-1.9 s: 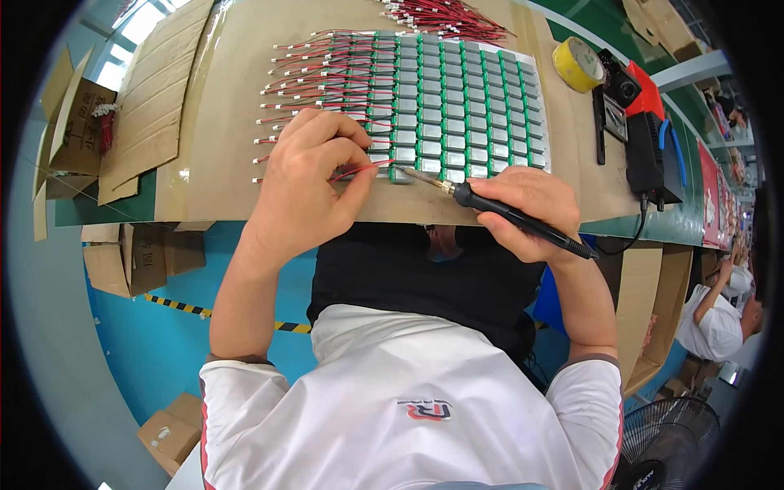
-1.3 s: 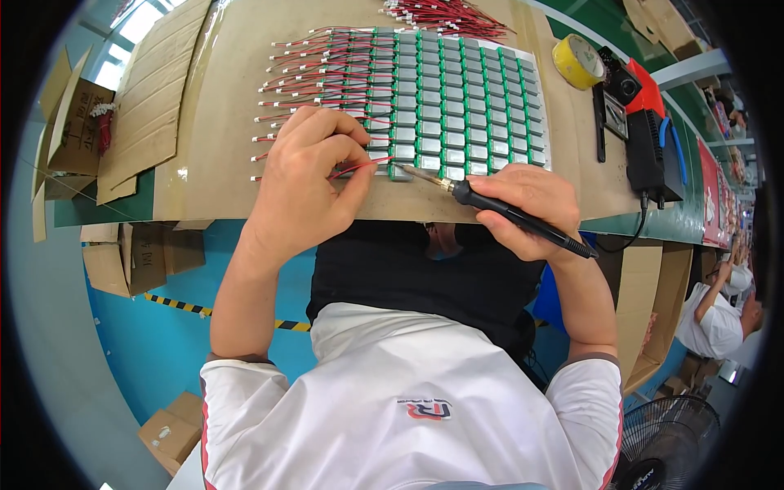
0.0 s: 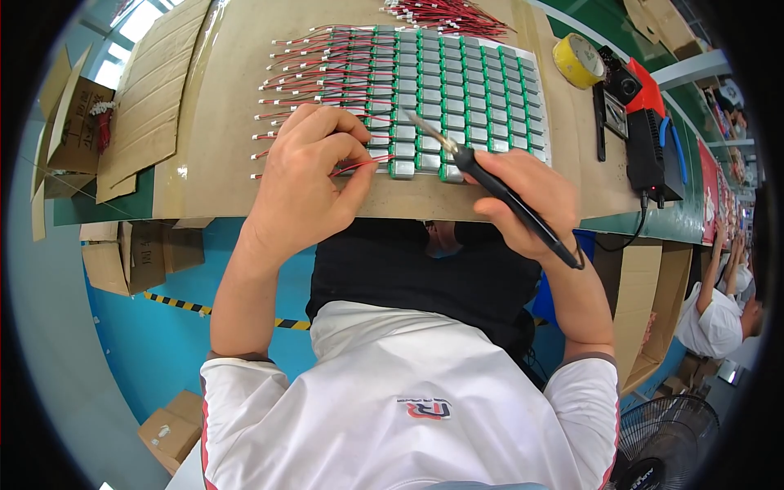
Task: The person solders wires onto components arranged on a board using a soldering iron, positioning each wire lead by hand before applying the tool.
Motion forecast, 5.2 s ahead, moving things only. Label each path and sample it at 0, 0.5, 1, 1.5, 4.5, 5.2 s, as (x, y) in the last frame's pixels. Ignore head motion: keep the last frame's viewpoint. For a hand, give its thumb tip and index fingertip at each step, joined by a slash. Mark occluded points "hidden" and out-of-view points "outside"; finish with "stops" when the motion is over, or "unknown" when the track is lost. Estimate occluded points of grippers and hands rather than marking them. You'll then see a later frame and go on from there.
black soldering iron: (494, 185) (421, 156) (421, 158) (492, 228) (488, 234) (528, 34)
right hand: (470, 201)/(475, 160) (403, 163)/(391, 139) (403, 164)/(393, 145) (466, 247)/(478, 195) (468, 245)/(475, 207) (498, 27)/(490, 8)

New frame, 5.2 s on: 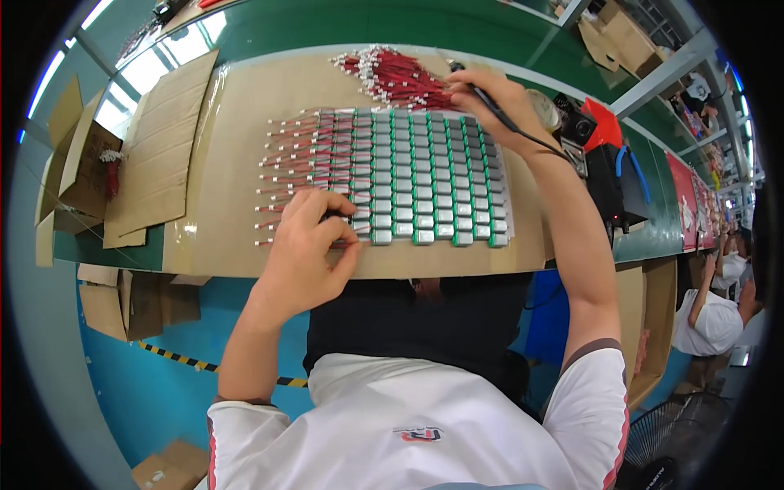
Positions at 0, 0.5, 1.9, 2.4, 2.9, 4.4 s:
black soldering iron: (486, 99) (489, 82) (490, 104) (478, 128) stops
red and black wire lead with white connector: hidden (449, 72) (364, 102) (362, 115) stops
left hand: (350, 245)/(344, 243) (356, 245)/(352, 234) (378, 107)/(370, 108) (374, 114)/(365, 115) stops
right hand: (460, 97)/(453, 80) (466, 82)/(460, 64) (470, 108)/(462, 78) (463, 131)/(455, 112) stops

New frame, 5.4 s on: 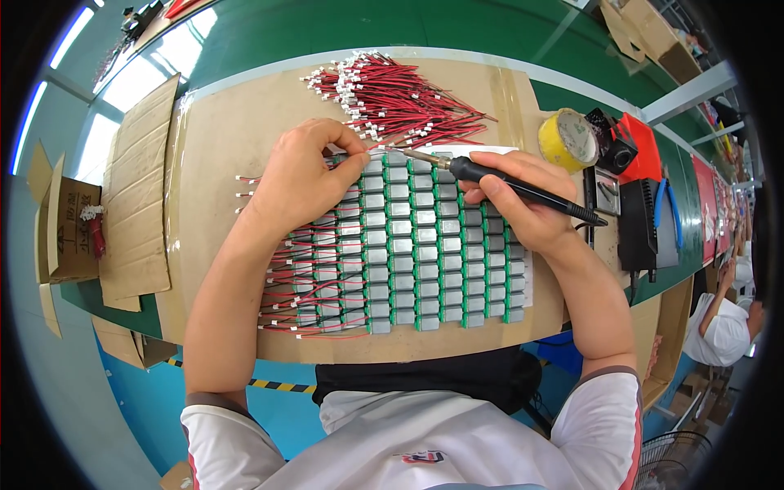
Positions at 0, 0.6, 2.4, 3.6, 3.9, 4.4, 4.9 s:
black soldering iron: (496, 179) (502, 179) (486, 184) (433, 85) (433, 85) (453, 73) (437, 80)
right hand: (479, 185)/(473, 155) (486, 181)/(477, 155) (474, 191)/(467, 163) (413, 91)/(403, 74) (414, 93)/(400, 73) (423, 88)/(411, 62) (409, 93)/(401, 70)

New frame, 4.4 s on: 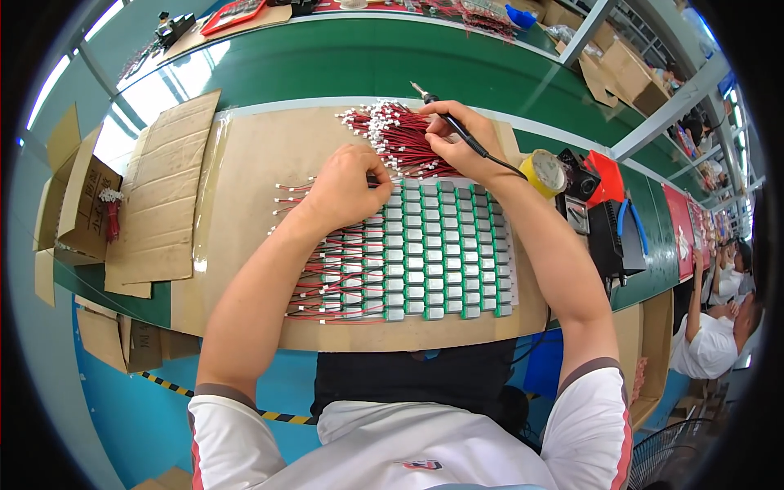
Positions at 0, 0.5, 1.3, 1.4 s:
black soldering iron: (453, 122) (440, 128) (448, 170) (449, 171)
red and black wire lead with white connector: hidden (413, 132) (385, 177) (386, 178)
left hand: (384, 185)/(379, 186) (385, 185)/(379, 183) (389, 180)/(390, 168) (391, 183)/(392, 173)
right hand: (429, 133)/(422, 112) (418, 137)/(412, 118) (414, 181)/(404, 152) (415, 183)/(405, 154)

